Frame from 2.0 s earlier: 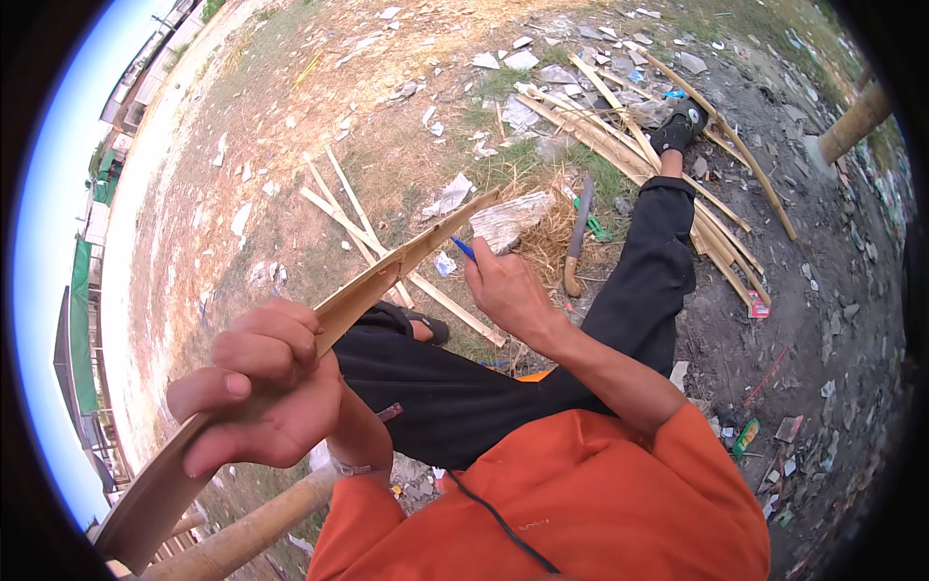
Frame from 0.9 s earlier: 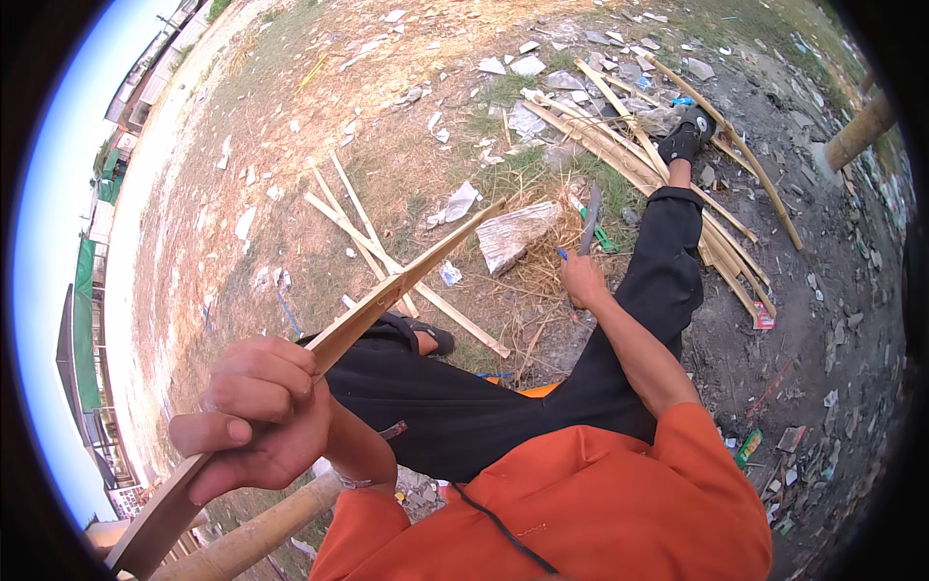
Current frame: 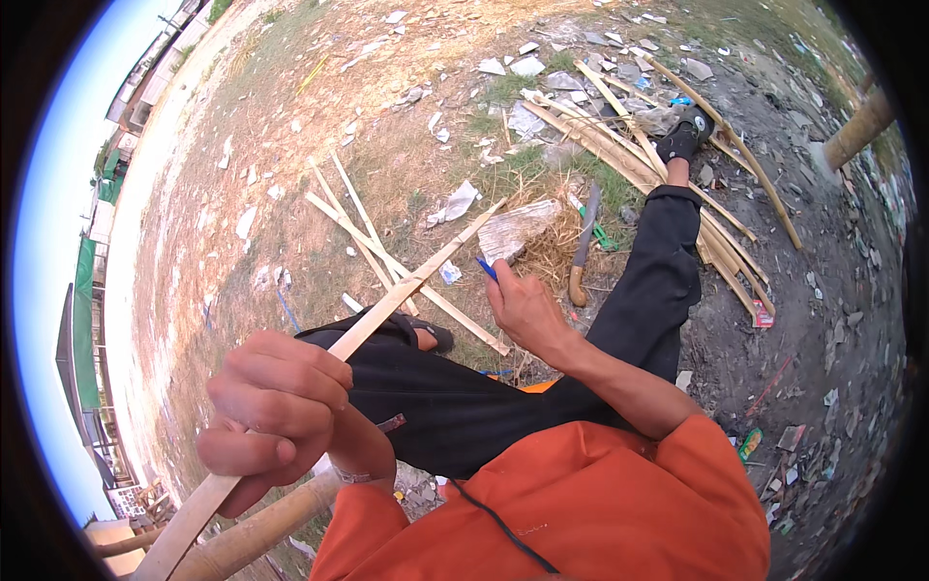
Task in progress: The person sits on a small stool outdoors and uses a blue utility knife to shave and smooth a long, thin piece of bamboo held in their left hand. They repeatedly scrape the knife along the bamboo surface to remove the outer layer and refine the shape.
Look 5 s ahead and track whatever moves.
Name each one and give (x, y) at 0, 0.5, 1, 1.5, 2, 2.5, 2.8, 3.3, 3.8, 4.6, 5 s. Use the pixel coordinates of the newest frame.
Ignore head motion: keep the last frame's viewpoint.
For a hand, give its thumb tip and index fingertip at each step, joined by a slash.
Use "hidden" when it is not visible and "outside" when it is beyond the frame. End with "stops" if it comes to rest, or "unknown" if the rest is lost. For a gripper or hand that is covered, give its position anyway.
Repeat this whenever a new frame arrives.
long thin bamboo strip: (366, 325) (375, 312) (373, 315) (358, 301) (344, 312) (332, 320) (331, 326) (348, 320) (364, 317) (350, 313) (355, 317)
blue utility knife: (488, 269) (497, 248) (494, 234) (553, 248) (457, 291) (446, 290) (443, 288) (450, 289) (465, 280) (452, 301) (448, 297)
left hand: (234, 519)/(285, 450) (238, 522)/(286, 448) (230, 514)/(277, 442) (206, 493)/(255, 422) (204, 489)/(249, 419) (199, 473)/(240, 401) (203, 475)/(240, 401) (208, 484)/(236, 407) (219, 497)/(256, 419) (206, 485)/(245, 411) (218, 494)/(259, 424)
right hand: (488, 285)/(499, 280) (498, 263)/(508, 261) (497, 246)/(505, 242) (549, 256)/(555, 259) (462, 310)/(473, 305) (446, 305)/(460, 298) (442, 311)/(457, 304) (452, 309)/(467, 302) (472, 290)/(483, 288) (453, 318)/(466, 313) (452, 318)/(464, 317)

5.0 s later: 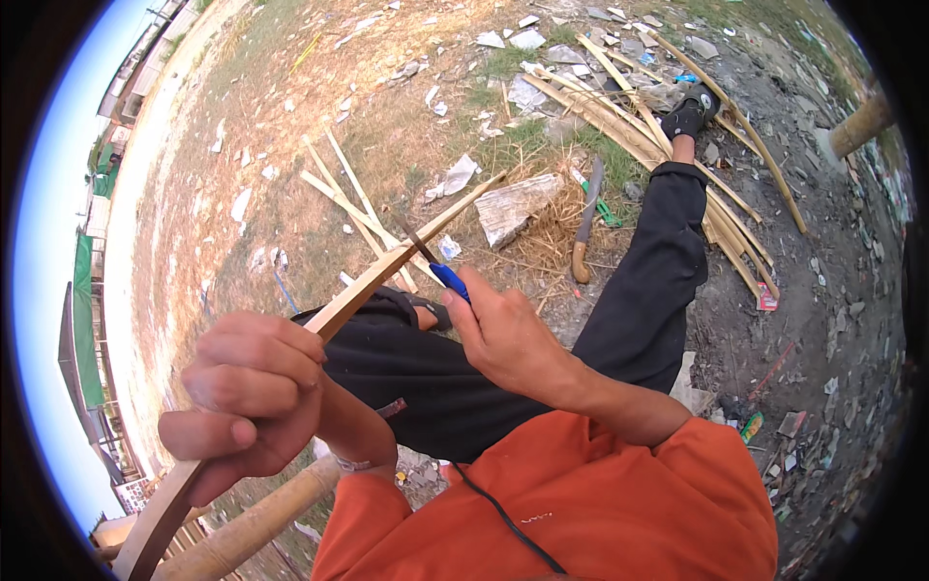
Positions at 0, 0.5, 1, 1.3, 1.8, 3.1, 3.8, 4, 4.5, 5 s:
long thin bamboo strip: (344, 306) (353, 320) (354, 308) (338, 301) (335, 297) (336, 304) (366, 318) (367, 312) (358, 295) (349, 296)
blue utility knife: (447, 277) (457, 240) (462, 258) (462, 251) (480, 219) (466, 266) (489, 234) (490, 240) (492, 213) (505, 210)
left hand: (208, 509)/(242, 433) (213, 508)/(251, 437) (212, 509)/(243, 435) (183, 479)/(211, 406) (185, 486)/(214, 410) (211, 519)/(244, 443) (255, 542)/(292, 469) (251, 540)/(293, 469) (222, 521)/(259, 447) (212, 511)/(248, 438)
right hand: (451, 300)/(464, 298) (460, 259)/(475, 255) (469, 275)/(481, 271) (465, 259)/(479, 252) (483, 234)/(494, 232) (468, 276)/(479, 273) (493, 245)/(504, 243) (492, 253)/(501, 249) (493, 224)/(503, 220) (508, 219)/(517, 218)

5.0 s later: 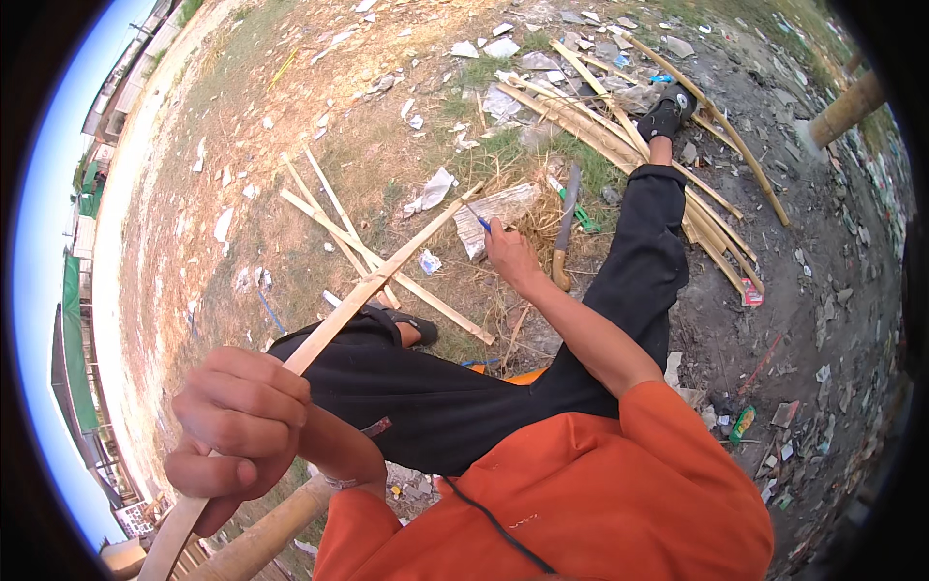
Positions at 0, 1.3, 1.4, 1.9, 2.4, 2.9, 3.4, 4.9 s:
long thin bamboo strip: (325, 331) (327, 340) (324, 339) (326, 349) (318, 342) (334, 339) (337, 330) (236, 392)
blue utility knife: (485, 225) (457, 262) (436, 282) (459, 266) (454, 264) (462, 251) (481, 224) (466, 244)
left hand: (214, 535)/(241, 468) (225, 543)/(253, 470) (229, 543)/(253, 469) (225, 543)/(253, 470) (222, 541)/(252, 470) (229, 548)/(269, 480) (218, 543)/(246, 474) (202, 522)/(251, 450)
right hand: (488, 234)/(497, 232) (456, 286)/(468, 279) (443, 302)/(455, 295) (461, 286)/(471, 279) (452, 278)/(466, 270) (465, 265)/(477, 260) (483, 234)/(493, 231) (469, 255)/(481, 269)

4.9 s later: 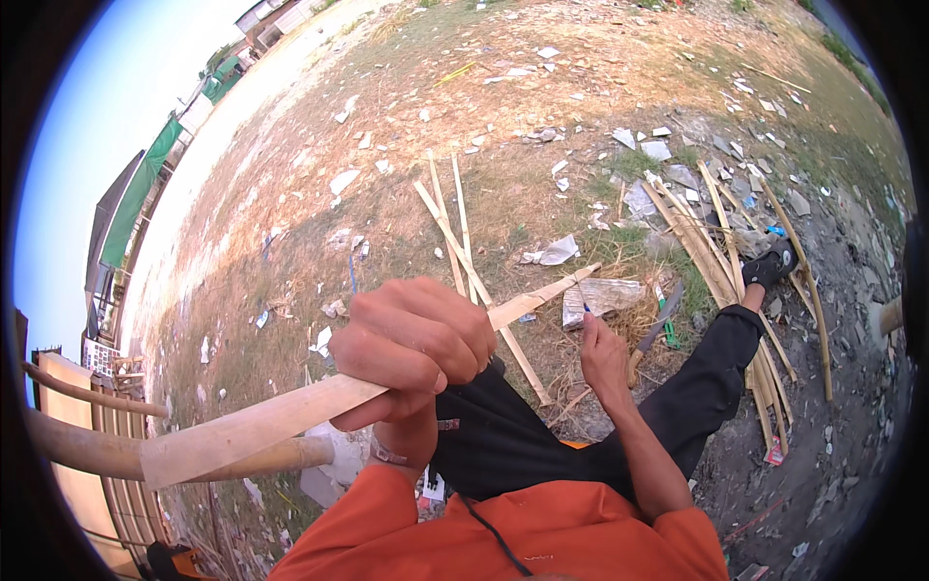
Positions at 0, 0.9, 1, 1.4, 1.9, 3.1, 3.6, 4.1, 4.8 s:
long thin bamboo strip: (472, 328) (537, 321) (536, 319) (541, 325) (528, 320) (539, 326) (541, 325) (529, 316) (521, 314)
blue utility knife: (586, 309) (580, 310) (572, 314) (594, 294) (593, 289) (563, 317) (567, 303) (583, 287) (585, 284)
left hand: (332, 425)/(434, 382) (342, 449)/(436, 396) (346, 452)/(436, 399) (363, 473)/(440, 411) (341, 454)/(428, 397) (337, 437)/(439, 385) (342, 449)/(448, 398) (327, 424)/(426, 373) (320, 410)/(414, 360)
right hand: (587, 320)/(587, 335) (581, 320)/(581, 334) (579, 321)/(577, 333) (591, 304)/(588, 322) (593, 297)/(593, 315) (573, 321)/(569, 345) (577, 312)/(575, 335) (588, 292)/(584, 314) (591, 292)/(591, 314)

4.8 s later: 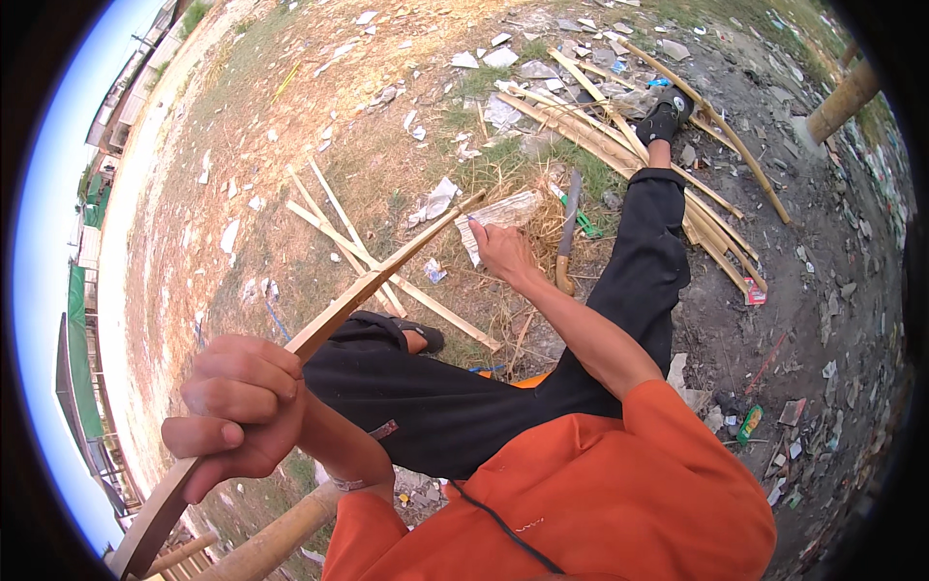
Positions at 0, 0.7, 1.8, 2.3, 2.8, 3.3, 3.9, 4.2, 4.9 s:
long thin bamboo strip: (325, 322) (337, 347) (356, 336) (360, 333) (354, 329) (333, 324) (322, 323) (342, 327) (245, 353)
blue utility knife: (470, 219) (436, 293) (447, 268) (464, 249) (478, 226) (452, 236) (427, 269) (433, 270) (454, 231)
left hand: (200, 502)/(231, 430) (283, 561)/(284, 478) (306, 548)/(290, 465) (307, 550)/(290, 467) (289, 542)/(276, 455) (261, 529)/(252, 442) (235, 510)/(248, 427) (251, 521)/(258, 435) (240, 447)/(240, 361)
right hand: (478, 224)/(492, 244) (453, 292)/(472, 311) (459, 266)/(469, 284) (470, 251)/(481, 273) (480, 230)/(488, 261) (462, 244)/(468, 267) (439, 278)/(450, 293) (443, 275)/(450, 292) (458, 239)/(473, 281)

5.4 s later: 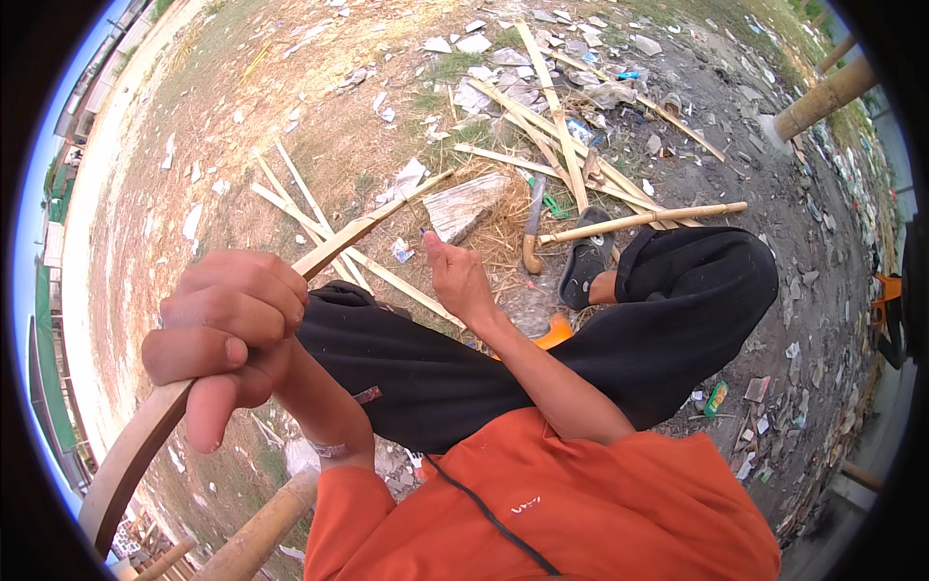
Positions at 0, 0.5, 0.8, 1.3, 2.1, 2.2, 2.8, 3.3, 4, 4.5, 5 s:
long thin bamboo strip: (316, 260) (303, 258) (297, 272) (292, 288) (307, 277) (300, 280) (300, 273) (298, 280) (315, 276) (295, 271) (303, 275)
blue utility knife: (425, 234) (412, 231) (398, 246) (403, 235) (436, 212) (427, 213) (404, 225) (408, 235) (412, 232) (406, 215) (434, 209)
left hand: (194, 454)/(225, 349) (185, 446)/(214, 345) (194, 473)/(213, 375) (196, 481)/(213, 395) (215, 487)/(217, 390) (214, 488)/(216, 392) (220, 489)/(221, 384) (214, 491)/(227, 388) (221, 498)/(236, 395) (181, 458)/(200, 366) (202, 476)/(217, 381)
right hand: (427, 236)/(436, 264) (425, 233)/(437, 268) (414, 243)/(429, 273) (411, 241)/(424, 263) (436, 215)/(445, 246) (433, 214)/(438, 241) (415, 225)/(428, 262) (412, 239)/(423, 266) (421, 235)/(431, 261) (414, 226)/(430, 254) (436, 214)/(447, 248)

